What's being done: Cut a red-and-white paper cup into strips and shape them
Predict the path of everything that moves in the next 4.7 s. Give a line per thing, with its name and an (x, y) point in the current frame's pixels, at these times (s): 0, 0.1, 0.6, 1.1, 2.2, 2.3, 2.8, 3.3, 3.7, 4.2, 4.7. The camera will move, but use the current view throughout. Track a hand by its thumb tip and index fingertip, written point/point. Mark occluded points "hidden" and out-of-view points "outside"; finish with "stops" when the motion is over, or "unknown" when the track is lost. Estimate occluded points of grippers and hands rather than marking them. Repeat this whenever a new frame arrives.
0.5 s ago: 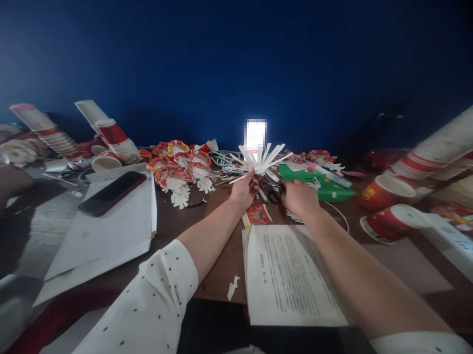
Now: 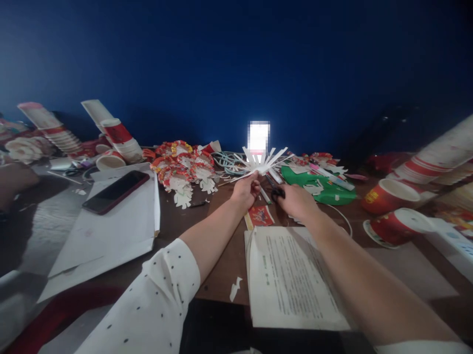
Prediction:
red-and-white paper cup cut into strips: (259, 167) (259, 167) (252, 165) (249, 163) (248, 163) (249, 163) (249, 163) (252, 162) (251, 163) (255, 165) (255, 165)
left hand: (259, 171)/(255, 174) (258, 170)/(254, 174) (251, 169)/(250, 170) (247, 169)/(246, 170) (245, 165)/(245, 168) (245, 165)/(245, 168) (245, 166)/(244, 168) (249, 168)/(252, 169) (248, 168)/(249, 168) (255, 170)/(255, 173) (255, 170)/(254, 173)
right hand: (276, 195)/(278, 192) (276, 196)/(276, 191) (269, 189)/(270, 183) (266, 192)/(265, 187) (266, 189)/(265, 188) (266, 188)/(265, 189) (266, 186)/(267, 192) stops

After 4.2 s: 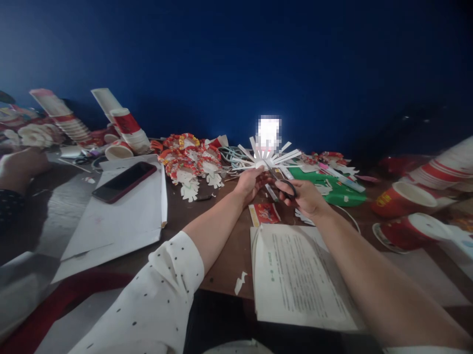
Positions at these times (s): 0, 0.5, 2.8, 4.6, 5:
black-handled scissors: (278, 181) (278, 181) (273, 187) (270, 191) (271, 191)
right hand: (276, 183)/(276, 190) (275, 183)/(277, 191) (272, 191)/(269, 191) (268, 194)/(267, 195) (269, 195)/(269, 197)

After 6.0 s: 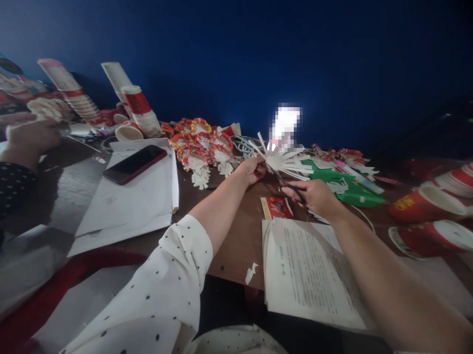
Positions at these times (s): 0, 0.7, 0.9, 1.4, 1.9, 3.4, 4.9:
red-and-white paper cup cut into strips: (276, 161) (277, 162) (278, 162) (279, 162) (278, 163) (279, 153) (316, 164)
black-handled scissors: (285, 186) (282, 183) (283, 183) (281, 180) (280, 179) (289, 191) (295, 202)
left hand: (266, 159)/(262, 158) (268, 158)/(266, 158) (270, 158)/(267, 158) (268, 159)/(266, 158) (268, 159)/(264, 158) (269, 157)/(263, 158) (300, 173)/(298, 169)
right hand: (281, 191)/(279, 186) (279, 189)/(278, 185) (280, 191)/(279, 186) (278, 190)/(277, 186) (277, 189)/(275, 188) (297, 200)/(288, 191) (311, 164)/(310, 165)

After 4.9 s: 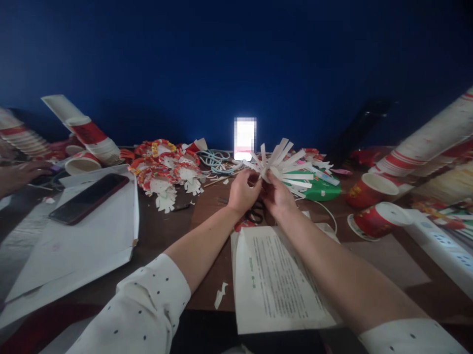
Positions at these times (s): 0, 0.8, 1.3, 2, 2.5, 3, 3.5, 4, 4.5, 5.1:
red-and-white paper cup cut into strips: (272, 169) (272, 170) (275, 170) (272, 171) (282, 166) (273, 168) (258, 168) (258, 167) (252, 167) (253, 166)
left hand: (260, 180)/(259, 176) (260, 176)/(260, 177) (264, 175)/(260, 179) (261, 177)/(260, 177) (247, 174)/(248, 177) (261, 179)/(260, 175) (252, 171)/(246, 175) stops
right hand: (267, 170)/(268, 170) (268, 170)/(269, 171) (268, 171)/(268, 173) (268, 171)/(270, 171) (269, 168)/(271, 170) (266, 176)/(270, 174) (259, 180)/(261, 175) (260, 177)/(261, 178) (256, 179)/(256, 177) (257, 177)/(256, 176)

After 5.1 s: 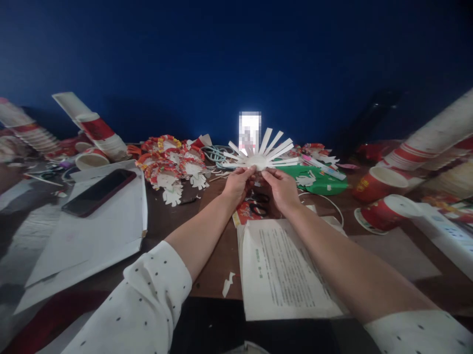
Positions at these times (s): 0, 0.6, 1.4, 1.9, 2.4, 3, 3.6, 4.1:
red-and-white paper cup cut into strips: (258, 160) (261, 161) (261, 160) (261, 163) (234, 159) (235, 158) (253, 165) (252, 174)
white marker pen: hidden hidden hidden hidden (245, 180) (267, 172) hidden hidden
left hand: (259, 164)/(251, 170) (261, 167)/(257, 170) (256, 167)/(255, 167) (261, 169)/(257, 168) (231, 161)/(230, 165) (233, 162)/(232, 165) (251, 172)/(246, 169) (244, 180)/(236, 176)
right hand: (262, 171)/(262, 171) (265, 167)/(265, 171) (263, 168)/(264, 169) (261, 168)/(263, 167) (244, 187)/(242, 172) (273, 182)/(266, 177) (262, 175)/(263, 175) (277, 171)/(279, 153)

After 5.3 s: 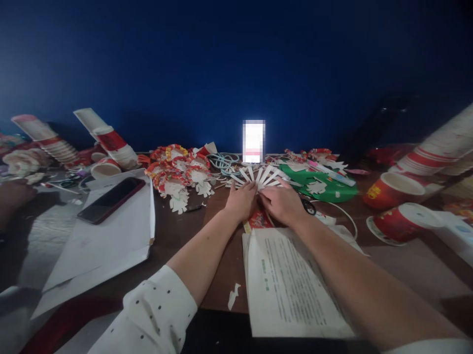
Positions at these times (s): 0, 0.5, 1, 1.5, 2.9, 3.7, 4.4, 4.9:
red-and-white paper cup cut into strips: (258, 183) (255, 182) (253, 183) (255, 187) (248, 172) (249, 179) (254, 186) (258, 192)
left hand: (255, 195)/(260, 187) (254, 198)/(259, 188) (247, 191)/(253, 184) (247, 193)/(253, 186) (251, 179)/(248, 177) (247, 188)/(251, 176) (249, 198)/(255, 191) (261, 199)/(256, 192)
right hand: (261, 194)/(257, 194) (257, 193)/(256, 185) (260, 188)/(256, 174) (274, 180)/(266, 167) (271, 179)/(272, 174) (254, 191)/(250, 178) (257, 198)/(251, 194) (284, 176)/(279, 170)

